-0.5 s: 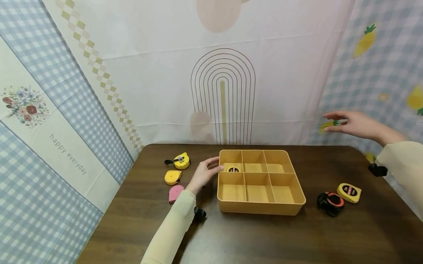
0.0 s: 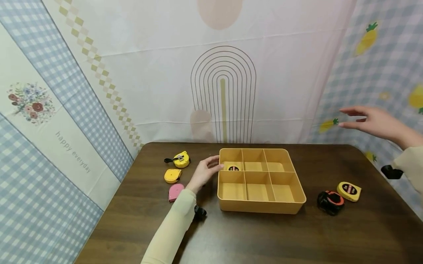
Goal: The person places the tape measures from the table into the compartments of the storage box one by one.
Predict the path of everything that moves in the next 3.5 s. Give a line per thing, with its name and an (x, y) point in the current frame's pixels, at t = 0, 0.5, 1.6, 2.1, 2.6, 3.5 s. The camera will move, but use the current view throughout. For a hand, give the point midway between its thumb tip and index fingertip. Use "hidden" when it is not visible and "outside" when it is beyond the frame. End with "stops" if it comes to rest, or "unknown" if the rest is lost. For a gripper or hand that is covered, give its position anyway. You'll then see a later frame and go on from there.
right hand: (339, 116) (357, 112) (375, 128) (371, 143) (364, 155) (359, 173)

